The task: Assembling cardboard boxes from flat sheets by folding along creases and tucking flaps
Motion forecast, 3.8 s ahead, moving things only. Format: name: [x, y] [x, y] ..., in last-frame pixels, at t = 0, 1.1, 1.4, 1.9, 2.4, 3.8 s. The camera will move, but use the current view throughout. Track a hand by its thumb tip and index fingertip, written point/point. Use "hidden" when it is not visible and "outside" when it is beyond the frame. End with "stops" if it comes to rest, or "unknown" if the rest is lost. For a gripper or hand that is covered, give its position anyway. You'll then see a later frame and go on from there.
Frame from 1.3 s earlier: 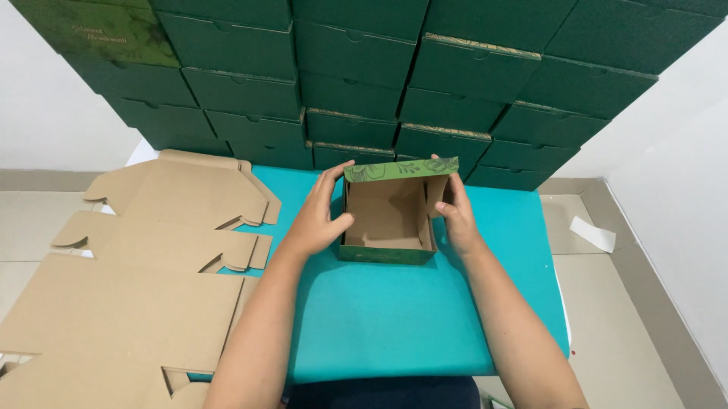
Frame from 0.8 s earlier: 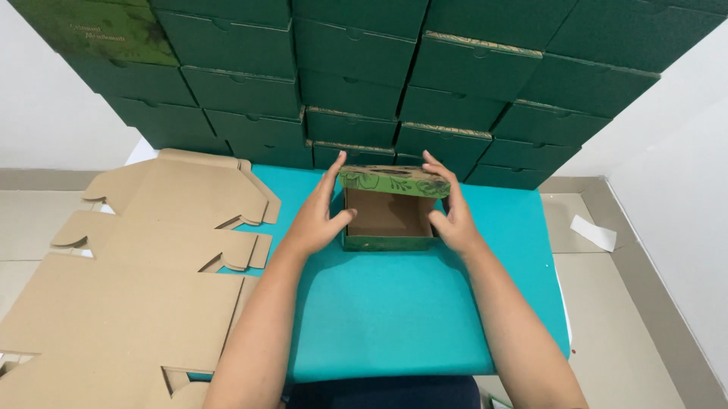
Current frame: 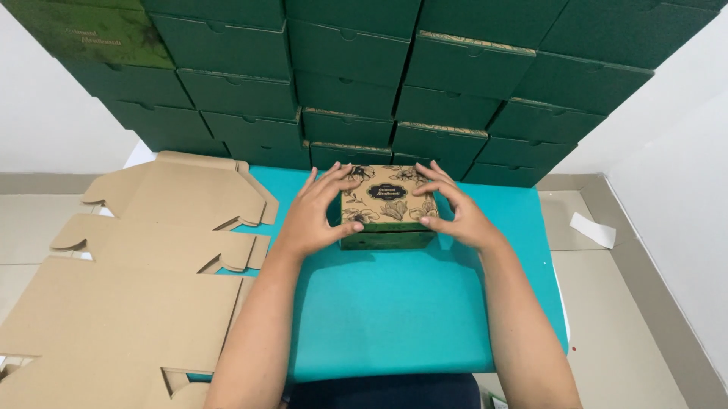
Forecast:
green cardboard box with floral kraft lid: [388, 206] [386, 205] [386, 204] [385, 205] [387, 205] [516, 207]
flat die-cut cardboard sheet with green printed underside: [154, 282] [154, 282] [154, 282] [154, 282] [154, 282] [113, 303]
left hand: [371, 232]/[362, 183] [357, 213]/[339, 171] [352, 227]/[349, 184] [354, 230]/[336, 180] [356, 250]/[340, 195] outside/[85, 366]
right hand: [416, 223]/[413, 195] [413, 220]/[407, 181] [412, 220]/[408, 180] [410, 226]/[405, 179] [399, 247]/[402, 180] [285, 358]/[276, 326]

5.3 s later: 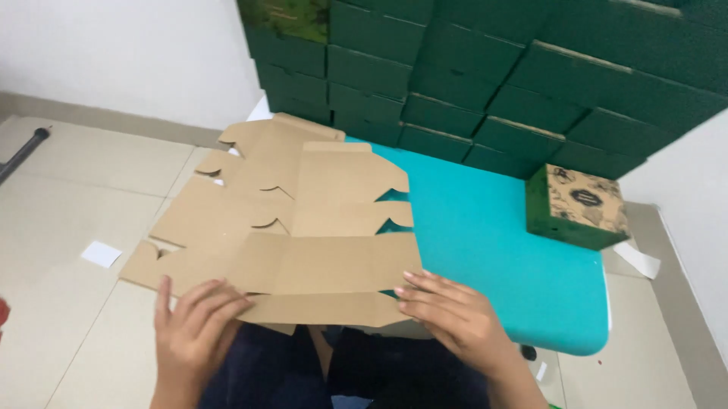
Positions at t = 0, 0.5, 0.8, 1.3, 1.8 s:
flat die-cut cardboard sheet with green printed underside: [332, 235] [441, 252] stops
left hand: [239, 310]/[246, 303] [393, 288]/[390, 261] [428, 348]/[436, 303] [419, 353]/[434, 300] [421, 332]/[436, 301]
right hand: [413, 318]/[398, 305] [521, 322]/[517, 315] [506, 303]/[509, 290] [464, 331]/[458, 314] [455, 326]/[453, 311]

